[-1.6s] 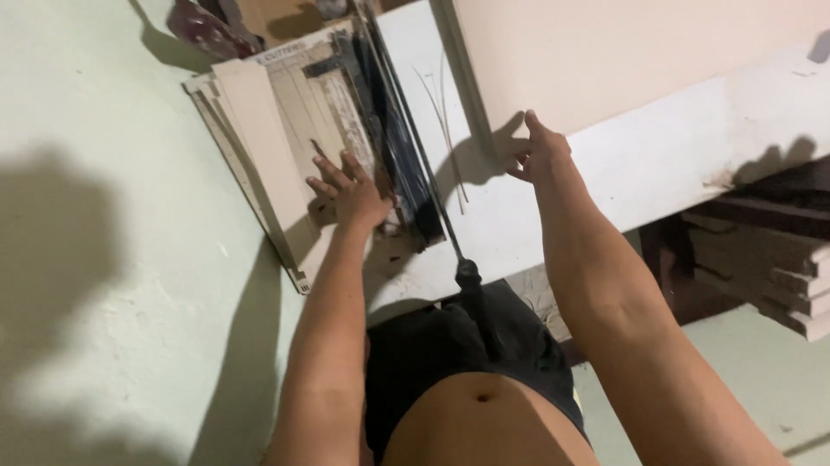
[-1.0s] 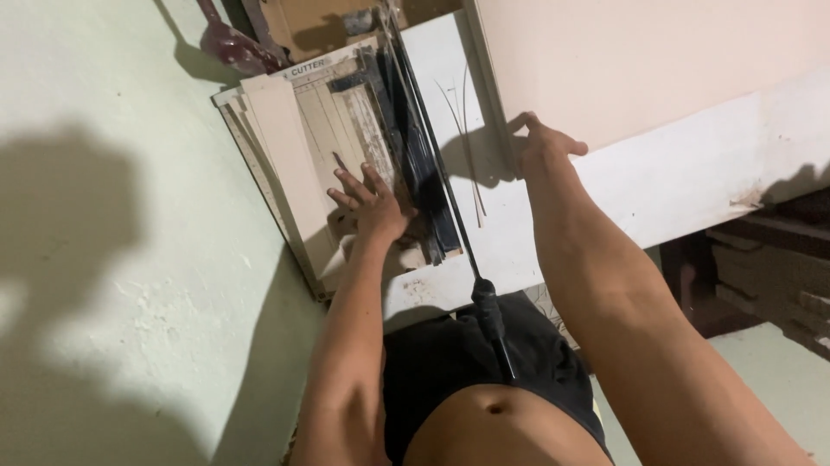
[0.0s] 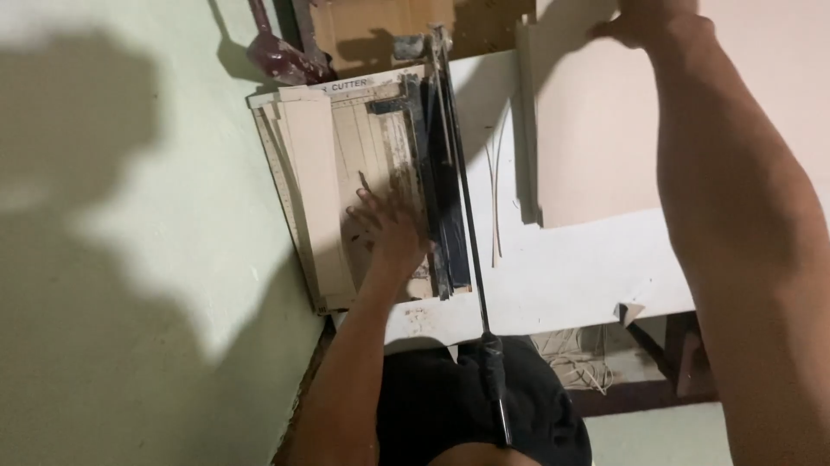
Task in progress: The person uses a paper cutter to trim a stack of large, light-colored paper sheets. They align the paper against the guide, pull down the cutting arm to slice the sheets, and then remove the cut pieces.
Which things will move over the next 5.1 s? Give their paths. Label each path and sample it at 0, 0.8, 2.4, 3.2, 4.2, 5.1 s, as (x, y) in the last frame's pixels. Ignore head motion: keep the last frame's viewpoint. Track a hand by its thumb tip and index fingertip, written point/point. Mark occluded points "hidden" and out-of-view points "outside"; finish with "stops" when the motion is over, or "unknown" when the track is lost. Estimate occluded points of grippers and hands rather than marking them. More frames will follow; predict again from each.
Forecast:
large cream paper sheet: (694, 110) (697, 161) (651, 181) (677, 202) (656, 198) (670, 194)
cream paper strip: hidden hidden hidden (441, 200) (327, 209) (327, 209)
left hand: (437, 248)/(407, 190) (421, 245)/(388, 194) (444, 250)/(436, 188) (446, 282)/(446, 281) (448, 252)/(439, 185) (445, 283)/(447, 284)
right hand: (595, 20)/(617, 10) (629, 240)/(649, 264) (476, 367)/(505, 317) (539, 298)/(538, 294) (532, 270)/(527, 284) (551, 296)/(558, 285)

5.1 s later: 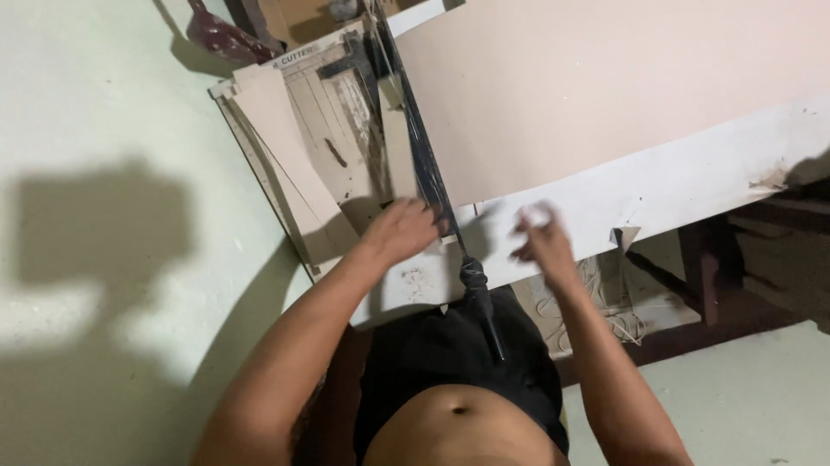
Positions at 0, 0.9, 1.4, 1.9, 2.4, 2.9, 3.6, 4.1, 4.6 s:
large cream paper sheet: (616, 84) (608, 90) (602, 85) (611, 83) (611, 83) (620, 95) (590, 92) (619, 87) (619, 87)
black-handled cutter arm: (446, 201) (446, 201) (445, 198) (447, 202) (446, 201) (446, 201) (446, 201) (439, 184) (453, 199)
cream paper strip: (398, 145) (298, 168) (298, 168) (298, 168) hidden hidden hidden hidden hidden
cream paper strip: hidden hidden hidden (406, 125) (288, 157) (286, 152) (284, 160) stops
left hand: (424, 229)/(427, 231) (414, 198)/(401, 152) (427, 200)/(402, 136) (405, 171)/(412, 163) (335, 223)/(328, 205) (318, 173)/(253, 158) (430, 191)/(404, 124) (423, 195)/(401, 129) (433, 220)/(432, 223)
right hand: (520, 213)/(532, 208) (524, 186)/(521, 189) (458, 301)/(476, 248) (460, 315)/(483, 255) (493, 241)/(491, 226) (554, 187)/(562, 202) (514, 188)/(510, 205) (463, 283)/(471, 242) (506, 241)/(514, 229)

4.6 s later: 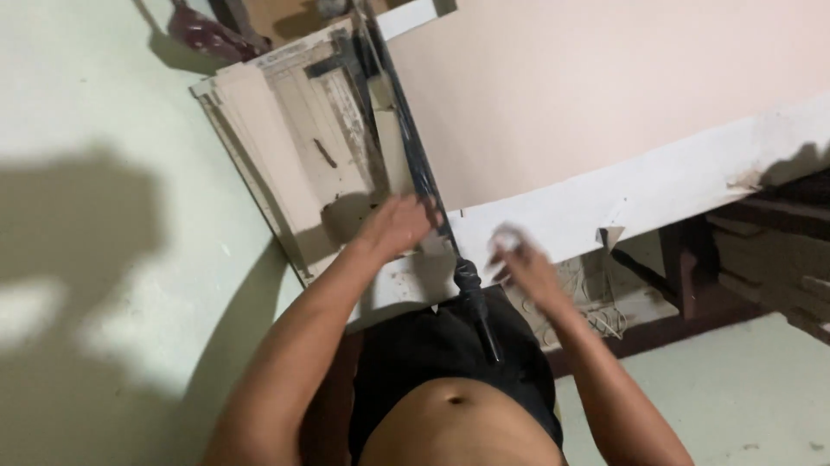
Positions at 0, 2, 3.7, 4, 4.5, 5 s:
cream paper strip: (392, 145) (272, 160) hidden hidden hidden hidden
cream paper strip: hidden (364, 150) (282, 166) hidden hidden hidden
cream paper strip: hidden hidden (396, 126) (304, 148) (278, 165) (278, 165)
left hand: (420, 221)/(419, 224) (392, 237)/(393, 241) (397, 172)/(407, 171) (354, 241)/(351, 253) (420, 197)/(396, 140) (417, 198)/(396, 136)
right hand: (493, 242)/(501, 229) (521, 196)/(532, 198) (486, 270)/(487, 245) (544, 171)/(543, 182) (504, 190)/(499, 197) (460, 281)/(467, 243)

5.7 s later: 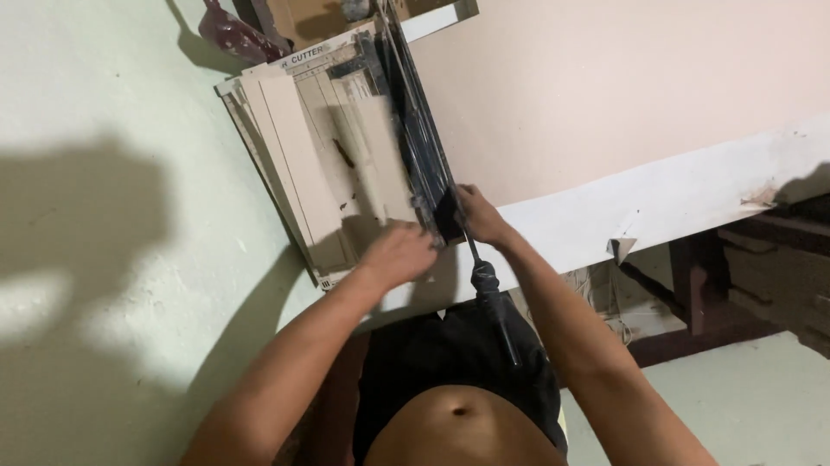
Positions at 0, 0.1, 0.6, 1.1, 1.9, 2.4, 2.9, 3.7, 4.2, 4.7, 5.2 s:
large cream paper sheet: (622, 97) (622, 97) (624, 97) (585, 133) (588, 131) (610, 120) (610, 120) (601, 124) (610, 116) (610, 116) (581, 127)
cream paper strip: (383, 162) (346, 150) (289, 157) (294, 165) (294, 165) (294, 165) (294, 165) hidden hidden hidden hidden
cream paper strip: hidden hidden hidden hidden hidden (421, 142) (414, 153) (298, 166) (298, 166) (298, 166) hidden
cream paper strip: hidden hidden hidden hidden hidden hidden hidden hidden (424, 144) (378, 155) (294, 160)
left hand: (419, 255)/(420, 255) (398, 247)/(406, 244) (320, 229)/(325, 232) (412, 196)/(402, 155) (426, 212)/(406, 146) (430, 214)/(412, 151) (440, 238)/(440, 244) (434, 213)/(414, 153) (431, 213)/(415, 149) (384, 244)/(382, 253) (411, 215)/(407, 173)
right hand: (449, 212)/(443, 189) (450, 219)/(446, 195) (552, 188)/(560, 201) (510, 226)/(504, 234) (511, 213)/(506, 228) (465, 304)/(473, 258) (531, 223)/(537, 219) (509, 218)/(506, 236) (466, 298)/(480, 255) (550, 198)/(555, 205) (523, 212)/(517, 224)

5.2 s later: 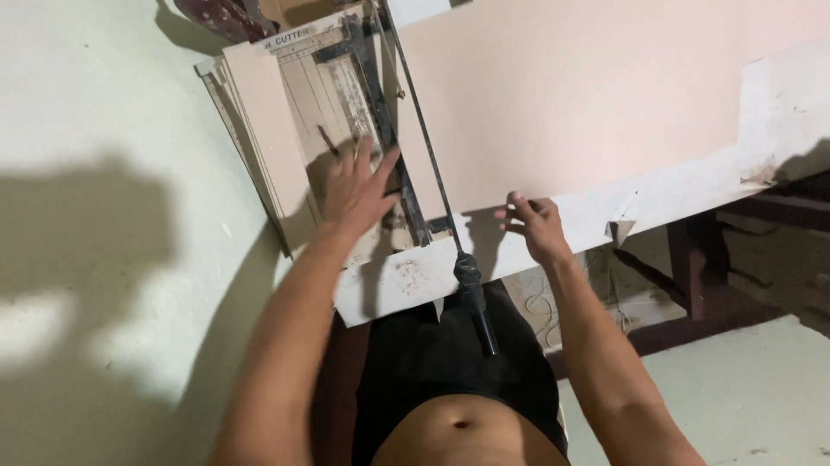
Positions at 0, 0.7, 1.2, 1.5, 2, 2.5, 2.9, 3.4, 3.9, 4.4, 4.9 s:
large cream paper sheet: (571, 101) (586, 95) (586, 95) (581, 117) (560, 102) (570, 100) (570, 100) (711, 166) (618, 119) (640, 67) (644, 68)
black-handled cutter arm: (444, 197) (440, 179) (444, 193) stops
cream paper strip: hidden (414, 122) (390, 141) (268, 139) (265, 149) (265, 149) (265, 149) hidden hidden hidden hidden
cream paper strip: hidden hidden hidden hidden hidden (401, 124) (364, 166) (283, 152) (278, 138) (275, 138) (268, 135)
left hand: (398, 197)/(393, 153) (422, 195)/(403, 130) (409, 233)/(402, 236) (307, 224)/(333, 214) (421, 194)/(397, 130) (421, 197)/(412, 135) (407, 252)/(407, 259) (330, 177)/(260, 146) (322, 189)/(253, 156) (338, 212)/(276, 180) (348, 218)/(304, 174)
right hand: (514, 193)/(508, 206) (461, 278)/(468, 235) (533, 184)/(547, 191) (534, 203)/(527, 219) (487, 211)/(494, 213) (453, 287)/(472, 242) (576, 174)/(574, 185) outside (758, 10)/outside (571, 193)/(567, 202) (585, 137)/(571, 146)

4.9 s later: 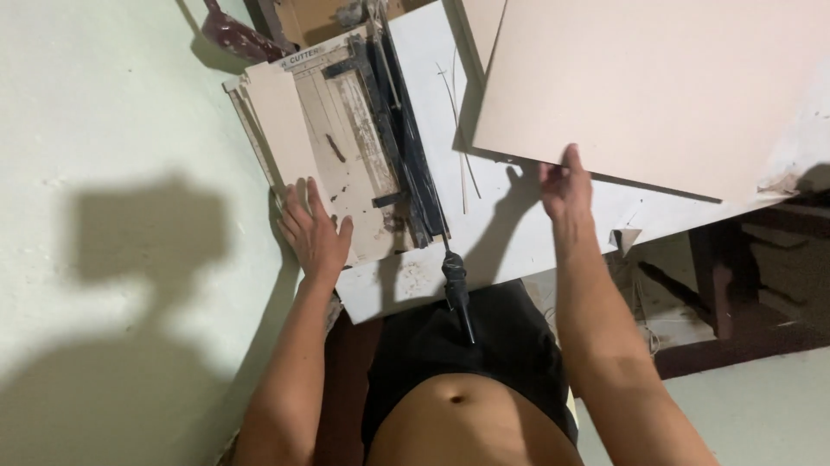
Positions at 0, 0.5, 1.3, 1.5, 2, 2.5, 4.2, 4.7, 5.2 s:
large cream paper sheet: (635, 78) (563, 118) (523, 109) (526, 108) (532, 110) (532, 110) (532, 110) (524, 137) (499, 112)
cream paper strip: hidden hidden hidden hidden hidden (408, 140) (295, 159) hidden hidden
cream paper strip: hidden hidden hidden hidden hidden hidden (406, 136) (297, 153) (297, 153)
left hand: (349, 219)/(309, 179) (399, 212)/(387, 178) (418, 197)/(404, 146) (424, 203)/(405, 145) (419, 208)/(402, 145) (409, 192)/(420, 186) (403, 179)/(412, 173) (344, 222)/(362, 207) (421, 205)/(400, 146)
right hand: (576, 144)/(564, 153) (528, 207)/(530, 220) (502, 198)/(499, 213) (501, 197)/(500, 215) (450, 291)/(461, 246) (462, 277)/(475, 245) (461, 279)/(480, 250) (526, 210)/(530, 223) (487, 212)/(490, 224)

